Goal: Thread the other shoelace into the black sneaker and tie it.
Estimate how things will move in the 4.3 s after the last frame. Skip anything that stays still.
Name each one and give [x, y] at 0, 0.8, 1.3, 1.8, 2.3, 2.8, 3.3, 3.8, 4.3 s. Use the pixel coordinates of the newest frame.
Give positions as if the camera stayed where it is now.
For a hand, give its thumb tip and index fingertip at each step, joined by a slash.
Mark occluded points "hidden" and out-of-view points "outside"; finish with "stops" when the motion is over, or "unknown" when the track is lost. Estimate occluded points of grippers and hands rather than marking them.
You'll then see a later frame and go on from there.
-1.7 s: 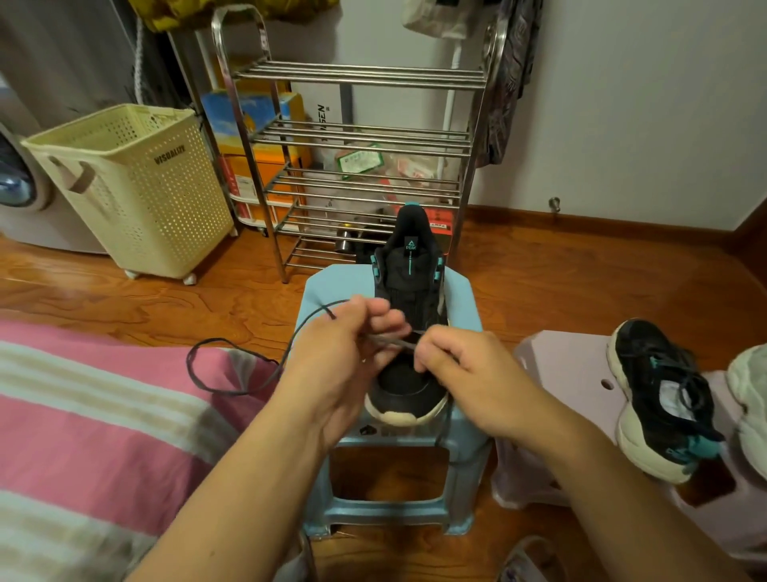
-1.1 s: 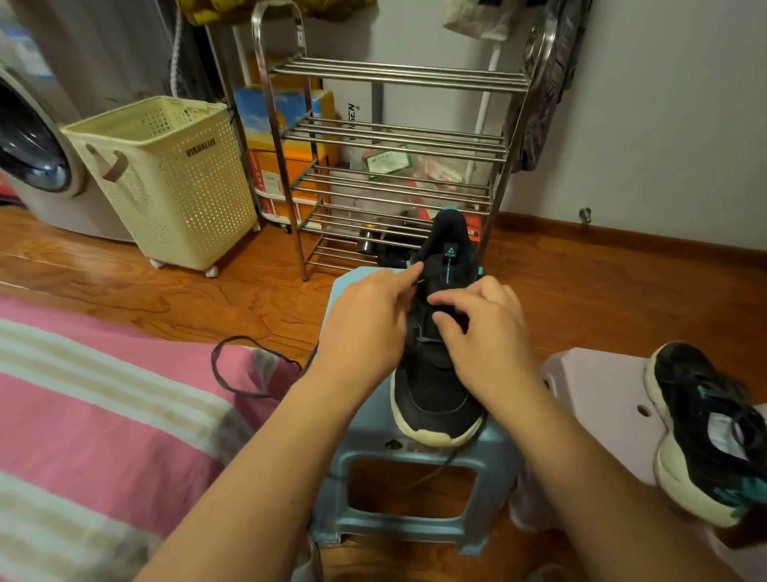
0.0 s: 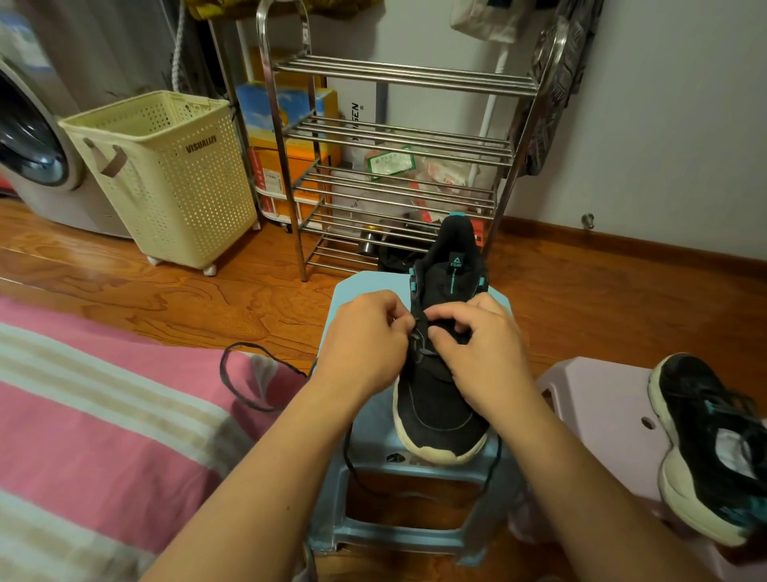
black sneaker with teal accents: [443, 344] [444, 340] [459, 340] [454, 344] [458, 345] [458, 345] [451, 344] stops
dark grey shoelace: [422, 340] [444, 315] [450, 331] [478, 346] [460, 334] [447, 341] stops
left hand: [408, 313]/[410, 323] [430, 326]/[411, 319] [310, 310]/[322, 245] [448, 367]/[456, 318] [371, 305]/[378, 292] [385, 237]/[404, 245] [444, 308]/[444, 305] [435, 303]/[433, 306] [439, 309]/[434, 311]
right hand: [430, 322]/[422, 304] [535, 301]/[521, 297] [557, 321]/[540, 310] [529, 300]/[531, 304] [528, 305]/[515, 294] [490, 312]/[495, 313] [469, 326]/[462, 307] [462, 326]/[459, 309] [461, 323]/[458, 302]

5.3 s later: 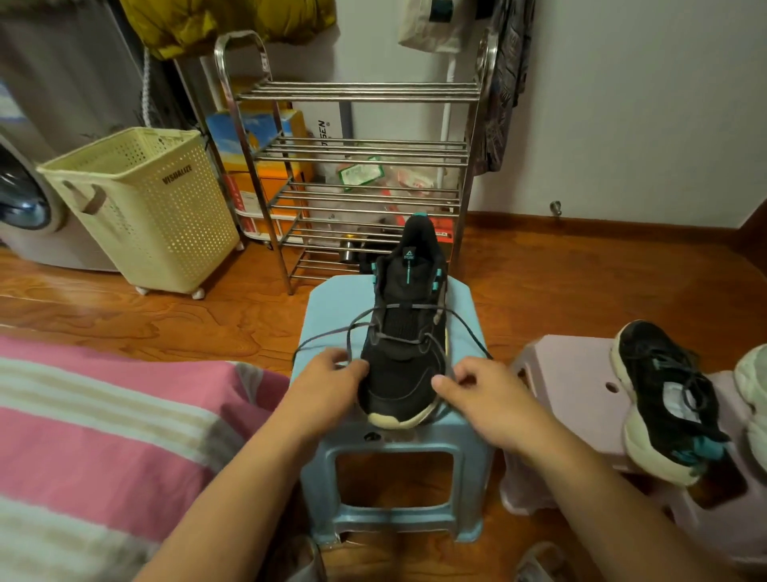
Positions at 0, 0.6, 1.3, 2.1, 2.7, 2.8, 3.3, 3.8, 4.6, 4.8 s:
dark grey shoelace: [401, 322] [406, 325] [408, 324] [402, 326] [403, 324] [404, 323] [387, 323] [391, 323] [383, 326] [382, 332]
left hand: [364, 357]/[360, 356] [377, 346]/[403, 340] [371, 364]/[402, 352] [356, 314]/[371, 320] [392, 351]/[377, 316] [392, 350]/[378, 317] [398, 345]/[385, 320] [396, 347]/[384, 321] [265, 303]/[280, 301] [314, 283]/[336, 299]
right hand: [431, 376]/[449, 395] [446, 316]/[438, 309] [442, 319]/[438, 318] [414, 347]/[417, 314] [428, 329]/[428, 332] [430, 328]/[432, 331] [394, 322]/[400, 310] [408, 305]/[400, 301] [420, 335]/[435, 296] [406, 322]/[405, 302]

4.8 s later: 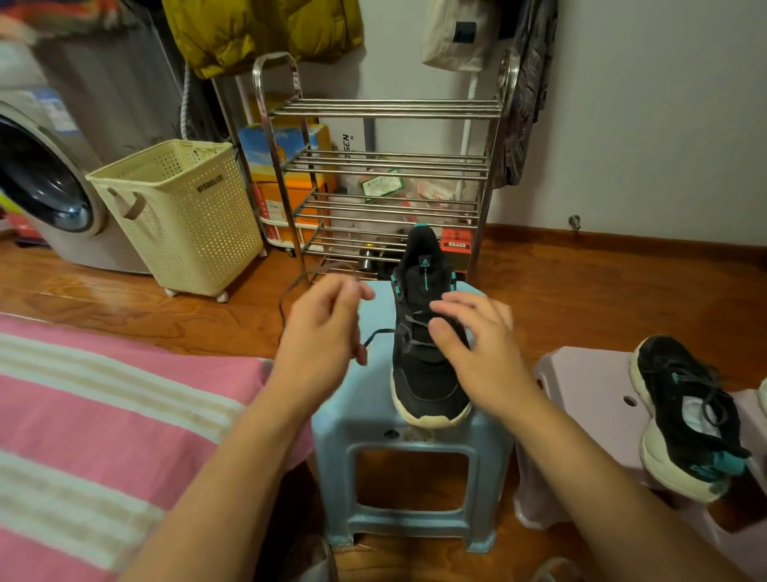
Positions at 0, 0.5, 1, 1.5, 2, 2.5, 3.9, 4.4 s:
dark grey shoelace: [407, 329] [455, 346] [453, 340] [452, 318] [455, 318] [454, 318] [435, 319] [430, 320]
left hand: [347, 282]/[365, 297] [396, 351]/[395, 374] [408, 333]/[429, 319] [431, 320]/[439, 313] [445, 314]/[452, 308] [444, 315]/[448, 302] [425, 312]/[427, 301] [418, 314]/[414, 298]
right hand: [430, 321]/[428, 303] [572, 276]/[541, 279] [503, 322]/[483, 310] [468, 309]/[461, 312] [470, 313]/[462, 318] [464, 311]/[460, 319] [442, 311]/[438, 309] [447, 319]/[443, 316]

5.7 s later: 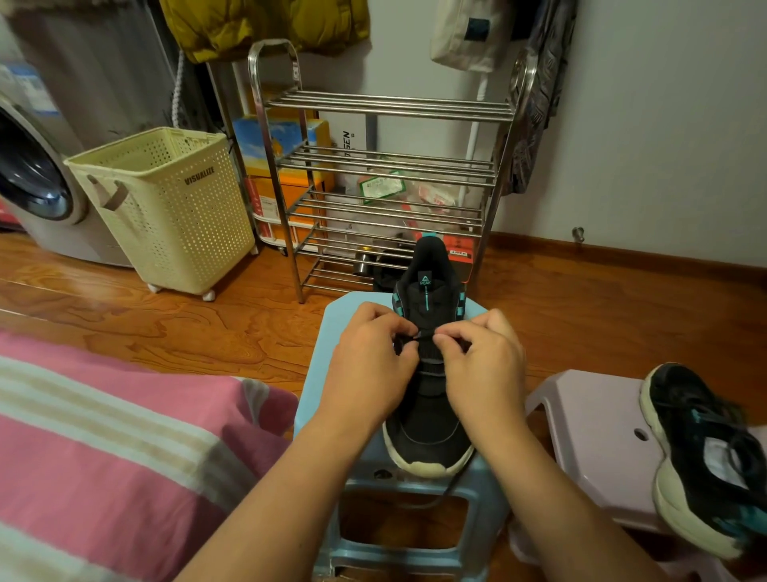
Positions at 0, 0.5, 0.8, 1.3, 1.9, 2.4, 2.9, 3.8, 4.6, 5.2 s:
black sneaker with teal accents: [428, 360] [430, 358] [430, 359] [428, 365] [413, 356] [417, 354] [420, 352] [401, 371] [375, 400] [375, 400]
dark grey shoelace: [427, 346] [421, 341] [407, 343] [420, 345] [399, 334] [409, 334] [413, 338] [402, 352] [396, 320] [398, 357]
left hand: [413, 336]/[414, 324] [368, 311]/[373, 315] [293, 337]/[301, 335] [313, 320]/[329, 310] [208, 347]/[178, 314] [267, 307]/[279, 325] [296, 362]/[287, 393] [381, 357]/[373, 362] [388, 442]/[411, 458] [288, 323]/[303, 324]
right hand: [441, 334]/[437, 332] [465, 346]/[443, 325] [463, 368]/[465, 319] [464, 389]/[434, 387] [435, 404]/[410, 384] [441, 401]/[417, 380] [461, 354]/[461, 321] [428, 354]/[438, 377] [414, 338]/[381, 360] [517, 310]/[494, 307]

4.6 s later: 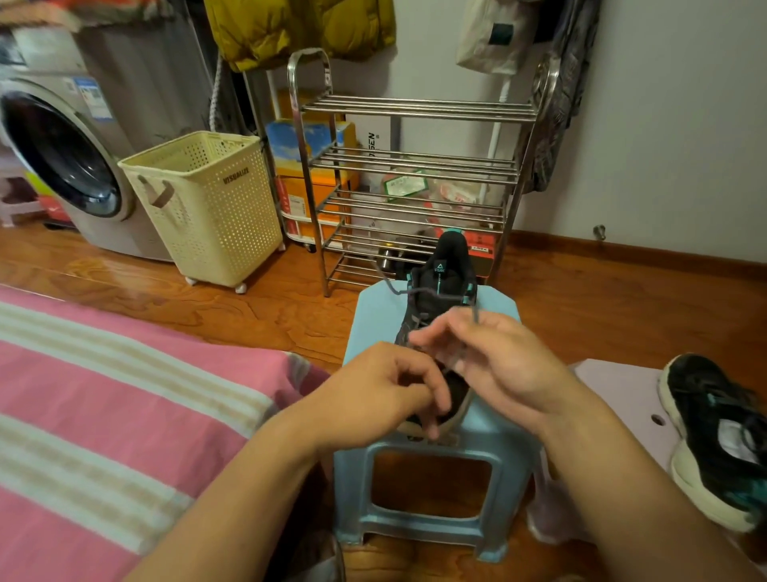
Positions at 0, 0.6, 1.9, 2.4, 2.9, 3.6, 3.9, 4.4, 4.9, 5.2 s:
black sneaker with teal accents: [437, 314] [437, 314] [416, 332] [413, 331] [414, 331] [427, 329] [439, 332] [442, 331] [455, 335] [456, 335]
dark grey shoelace: [431, 298] [433, 330] [416, 332] [416, 331] [418, 325] [431, 317] [442, 320] [458, 312] [467, 323] [470, 331]
left hand: [428, 394]/[448, 407] [338, 299]/[351, 299] [400, 305]/[407, 309] [393, 302]/[401, 305] [398, 297]/[403, 304] [397, 305]/[416, 285] [403, 313]/[425, 284] [387, 282]/[408, 294] [420, 320]/[423, 295] [453, 345]/[430, 283]
right hand: [450, 308]/[423, 326] [539, 289]/[519, 287] [433, 308]/[421, 291] [432, 308]/[417, 290] [428, 308]/[414, 293] [489, 282]/[479, 282] [535, 294]/[542, 277] [631, 314]/[614, 308] [623, 352]/[612, 334] [620, 303]/[609, 289]

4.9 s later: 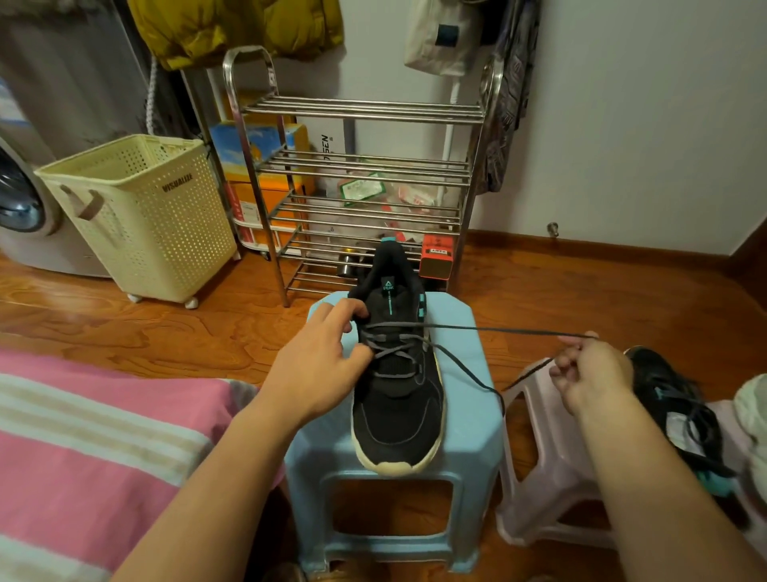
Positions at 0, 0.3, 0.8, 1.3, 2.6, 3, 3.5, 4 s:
black sneaker with teal accents: [395, 360] [397, 361] [376, 359] [382, 373] [386, 377] stops
dark grey shoelace: [422, 334] [423, 344] [423, 352] [410, 352] [397, 350] [396, 354] [388, 353] [405, 341]
left hand: [367, 338]/[370, 310] [403, 362]/[377, 297] [373, 367]/[393, 320] [384, 350]/[382, 316] [386, 321]/[400, 300] [389, 327]/[398, 301] [387, 311]/[390, 302] [389, 295]/[387, 307]
right hand: [575, 356]/[564, 338] [569, 307]/[558, 294] [621, 335]/[626, 326] [438, 328]/[423, 356] [416, 332]/[411, 340] [408, 323]/[404, 333] [389, 319]/[398, 326] [391, 332]/[398, 323]

